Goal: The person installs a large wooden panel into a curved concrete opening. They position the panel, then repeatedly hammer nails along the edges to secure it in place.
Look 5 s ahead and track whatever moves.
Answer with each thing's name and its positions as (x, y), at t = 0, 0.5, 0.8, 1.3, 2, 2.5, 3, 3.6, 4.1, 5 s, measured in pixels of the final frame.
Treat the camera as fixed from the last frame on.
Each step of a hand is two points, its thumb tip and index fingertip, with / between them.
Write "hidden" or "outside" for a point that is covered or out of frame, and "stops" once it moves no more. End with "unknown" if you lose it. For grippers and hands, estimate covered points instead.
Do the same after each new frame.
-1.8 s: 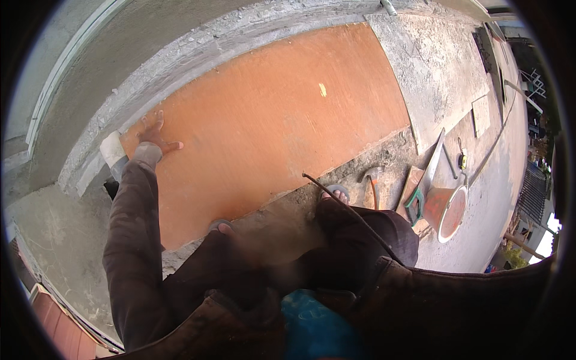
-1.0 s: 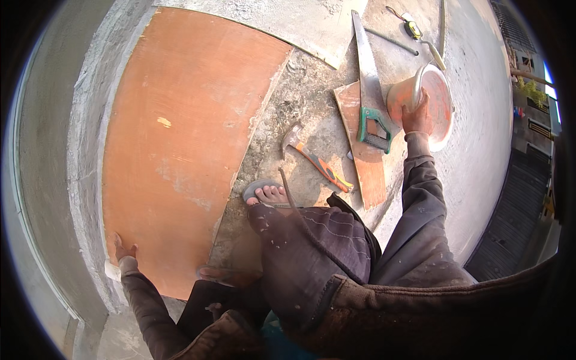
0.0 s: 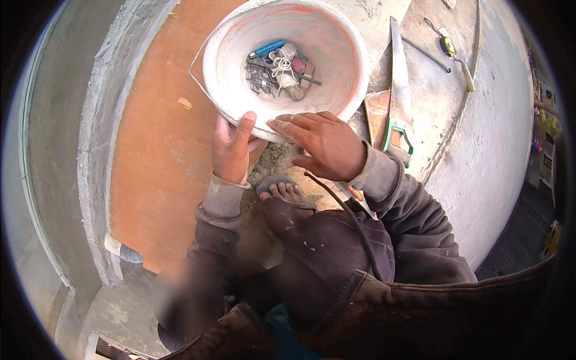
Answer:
white and orange bucket: (284, 70) (286, 74) (285, 74) (287, 74) (291, 75) (287, 73) (293, 67) (297, 64) stops
orange-handled claw hammer: (355, 193) (355, 193) (355, 193) (355, 193) (355, 193) (355, 193) (355, 193) (355, 193) (335, 164) (134, 218)
blue lighter: (268, 49) (267, 60) (266, 66) (296, 113) (306, 103) (312, 98) (312, 98) (312, 98) (312, 98) hidden
steel nail: hidden hidden hidden hidden hidden hidden hidden (245, 125) (105, 189) (122, 230)
left hand: (251, 113)/(243, 98) (261, 113)/(249, 95) (257, 114)/(247, 94) (256, 119)/(249, 100) (262, 122)/(250, 100) (260, 118)/(248, 97) (265, 111)/(256, 98) (234, 131)/(235, 110) (104, 183)/(107, 166) (121, 230)/(119, 228)
right hand: (293, 146)/(277, 126) (283, 74)/(264, 47) (284, 91)/(265, 61) (309, 127)/(302, 117) (295, 96)/(282, 75) (264, 56)/(269, 54) (268, 54)/(265, 50) (277, 124)/(280, 121) (335, 172)/(338, 154) (147, 203)/(133, 191)

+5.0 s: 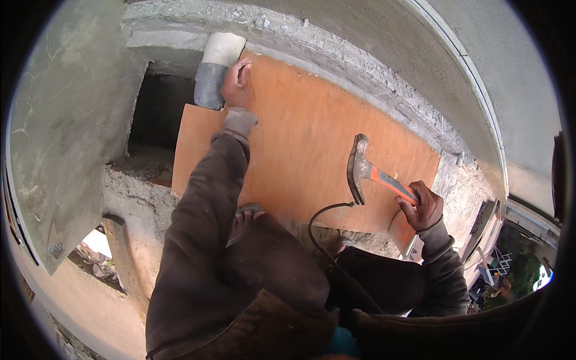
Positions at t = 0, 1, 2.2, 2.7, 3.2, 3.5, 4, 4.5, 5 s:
orange-handled claw hammer: (382, 178) (297, 99) (295, 90) (306, 115) (297, 109) (299, 94) (309, 114) (316, 102) (300, 91)
steel nail: (246, 66) hidden hidden (256, 63) (258, 64) (258, 65) (258, 64) (258, 59) (258, 59)
left hand: (248, 66)/(247, 60) (264, 75)/(260, 62) (260, 71)/(261, 63) (261, 70)/(260, 63) (260, 69)/(260, 64) (259, 70)/(261, 63) (261, 74)/(261, 66) (261, 89)/(253, 71) (266, 108)/(251, 84)
right hand: (397, 198)/(408, 191) (315, 113)/(330, 108) (318, 112)/(332, 104) (314, 113)/(331, 107) (314, 118)/(331, 110) (322, 108)/(335, 101) (319, 109)/(331, 99) (331, 115)/(347, 108) (320, 108)/(334, 100)

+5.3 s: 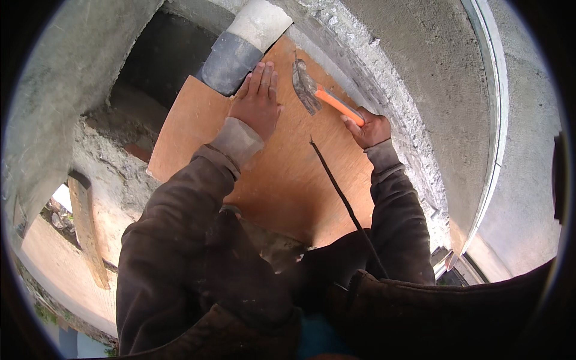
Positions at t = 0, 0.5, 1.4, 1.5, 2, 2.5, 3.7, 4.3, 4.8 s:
orange-handled claw hammer: (328, 97) (315, 127) (315, 89) (314, 108) (324, 86) (327, 103) (360, 136) (359, 190) (335, 229)
left hand: (278, 107)/(273, 74) (279, 107)/(273, 73) (275, 103)/(270, 73) (273, 102)/(268, 72) (279, 106)/(272, 75) (280, 108)/(274, 74) (281, 100)/(280, 78) (179, 158)/(168, 121) (162, 146)/(154, 98)
right hand: (339, 124)/(351, 119) (335, 136)/(348, 126) (329, 114)/(342, 107) (330, 125)/(338, 110) (332, 112)/(342, 107) (328, 114)/(337, 105) (362, 166)/(376, 176) (368, 219)/(381, 218) (322, 259)/(330, 250)

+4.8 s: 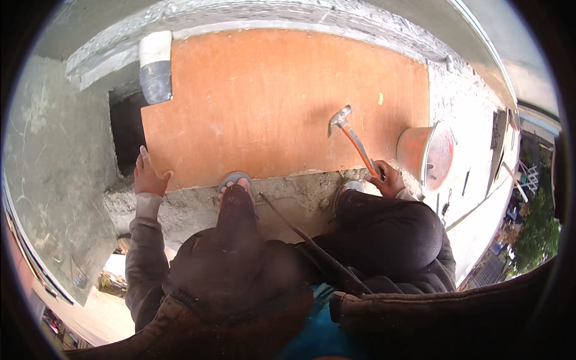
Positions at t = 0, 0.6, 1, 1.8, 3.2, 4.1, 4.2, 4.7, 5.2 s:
orange-handled claw hammer: (354, 140) (363, 124) stops
steel nail: hidden hidden hidden hidden hidden (441, 140) (446, 142) (287, 182) (257, 180)
left hand: (168, 174)/(140, 146) (247, 95)/(266, 86) (204, 123)/(218, 111) (145, 213)/(142, 194) (173, 233)/(168, 216) (203, 223)/(199, 211) (224, 226)/(222, 220) (267, 193)/(273, 184) (249, 183)/(256, 177)
right hand: (367, 179)/(372, 166) (422, 174)/(419, 168) (413, 151)/(411, 140) (404, 141)/(404, 136) (409, 131)/(411, 128) (443, 136)/(443, 136) (452, 137)/(453, 133) (293, 189)/(296, 183) (262, 181)/(261, 177)

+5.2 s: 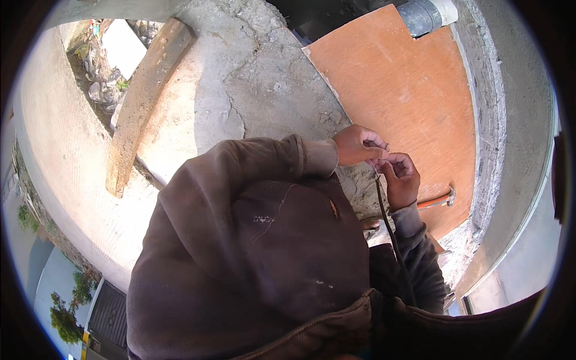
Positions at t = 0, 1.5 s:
orange-handled claw hammer: (434, 202) (454, 150)
steel nail: (383, 157) (328, 64)
left hand: (385, 154)/(383, 153) (328, 68)/(328, 64)
right hand: (382, 161)/(384, 157) (436, 164)/(432, 160)

